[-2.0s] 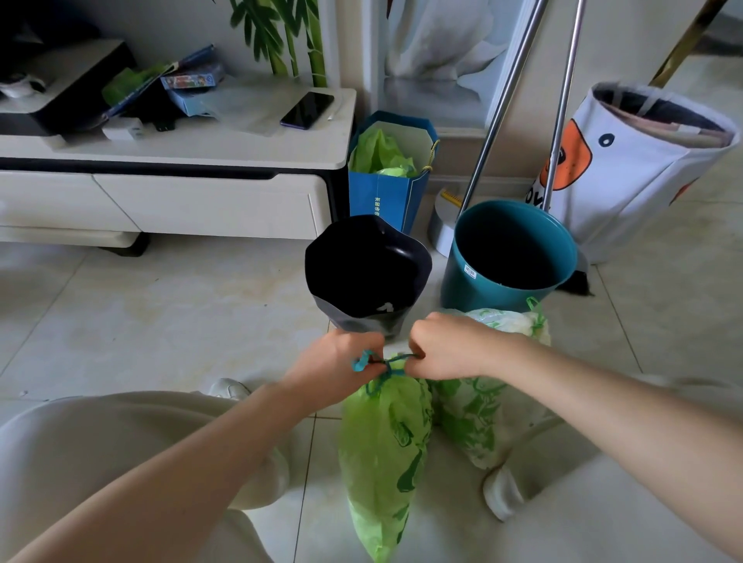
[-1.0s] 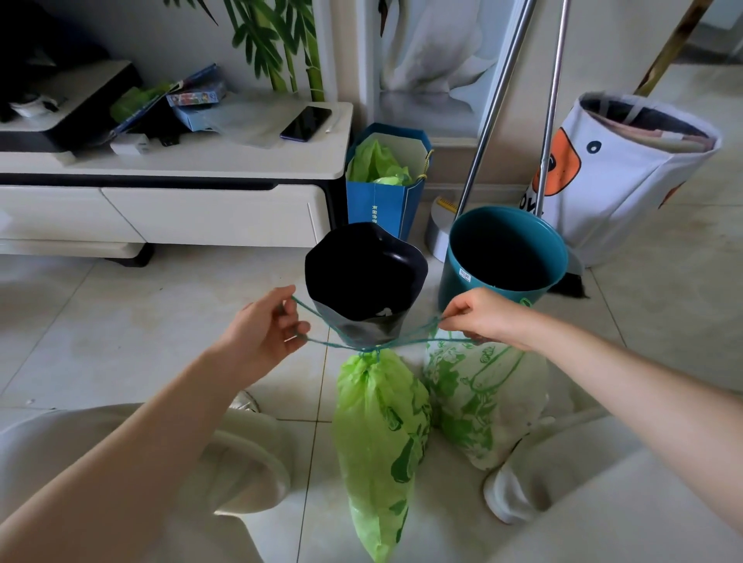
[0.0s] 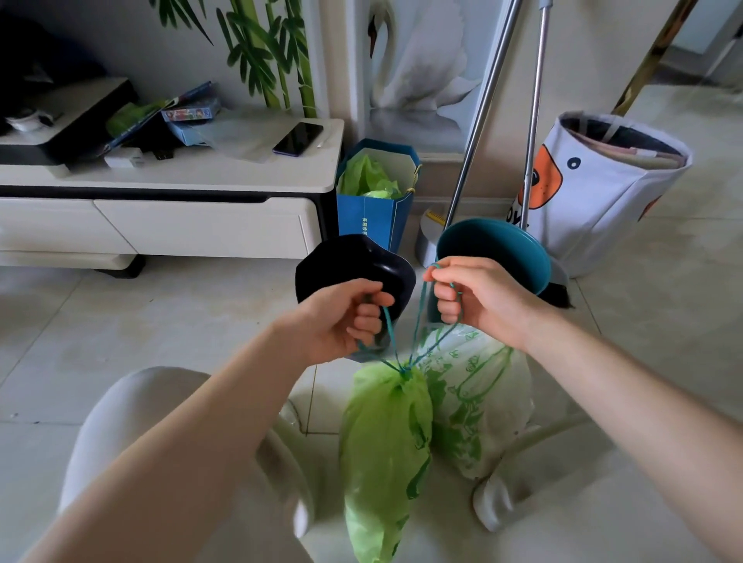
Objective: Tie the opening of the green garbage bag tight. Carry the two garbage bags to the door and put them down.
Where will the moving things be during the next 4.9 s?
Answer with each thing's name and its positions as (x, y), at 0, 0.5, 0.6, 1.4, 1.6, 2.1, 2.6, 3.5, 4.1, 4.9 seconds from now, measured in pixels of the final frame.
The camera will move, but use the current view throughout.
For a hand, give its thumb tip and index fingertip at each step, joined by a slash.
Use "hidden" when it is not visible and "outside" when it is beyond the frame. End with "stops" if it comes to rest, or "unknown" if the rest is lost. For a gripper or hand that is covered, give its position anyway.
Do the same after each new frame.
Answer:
green garbage bag: (385, 453) (397, 423) (396, 424) (390, 404) (392, 403) (391, 406) (399, 405) (501, 324) outside hidden
white garbage bag with green print: (474, 397) (474, 397) (474, 397) (476, 388) (479, 386) (471, 390) (479, 391) (570, 331) outside hidden
left hand: (382, 287)/(389, 304) (407, 251)/(426, 257) (403, 249)/(417, 257) (430, 258)/(441, 257) (439, 260)/(449, 260) (444, 267)/(455, 265) (466, 268)/(477, 273) (578, 280)/(579, 299) outside unknown
right hand: (433, 275)/(425, 281) (441, 320)/(427, 320) (459, 323)/(446, 320) (528, 338)/(535, 343) (524, 328)/(535, 341) (496, 372)/(479, 358) (485, 333)/(494, 341) (614, 253)/(625, 265) outside unknown

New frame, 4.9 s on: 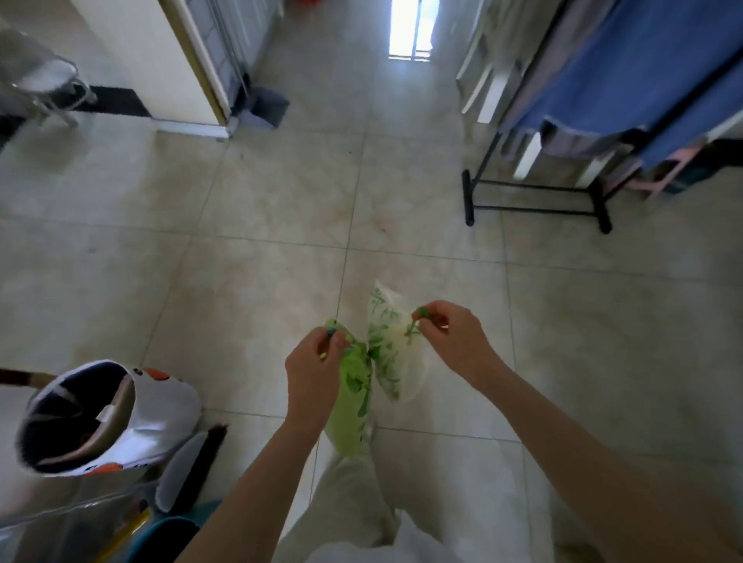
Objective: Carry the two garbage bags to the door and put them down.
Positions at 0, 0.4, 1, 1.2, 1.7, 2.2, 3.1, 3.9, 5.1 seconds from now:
green garbage bag: (351, 392) (440, 304) (649, 229) (705, 210) outside outside outside outside outside
white garbage bag with green print: (396, 346) (504, 310) (710, 257) outside outside outside outside outside outside
left hand: (339, 333)/(347, 345) (451, 245)/(456, 257) (674, 191)/(669, 201) (733, 175)/(725, 185) outside outside outside outside outside
right hand: (422, 321)/(412, 319) (555, 290)/(538, 278) outside/(739, 236) outside outside outside outside outside outside

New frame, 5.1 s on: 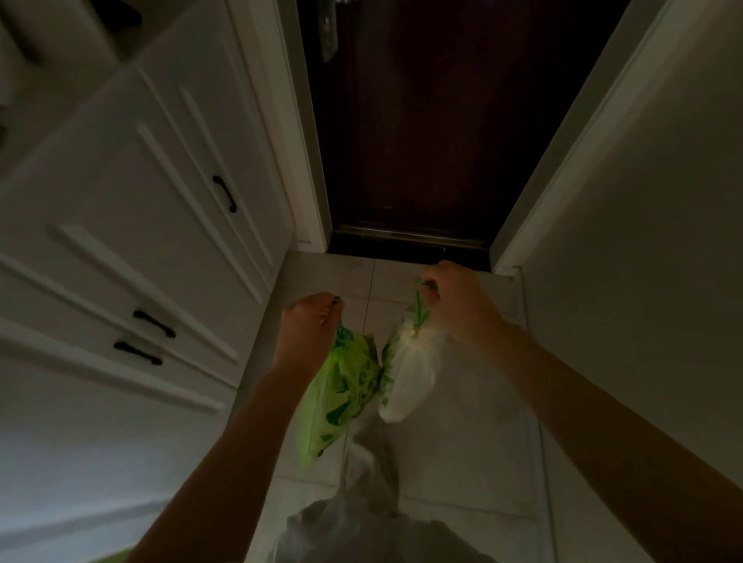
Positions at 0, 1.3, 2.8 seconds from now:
green garbage bag: (339, 392) (322, 173) (313, 191)
white garbage bag with green print: (410, 369) (353, 156) (332, 182)
left hand: (337, 304)/(334, 317) (302, 155)/(301, 160) (292, 173)/(292, 175)
right hand: (428, 280)/(430, 289) (363, 140)/(365, 146) (319, 160)/(319, 161)

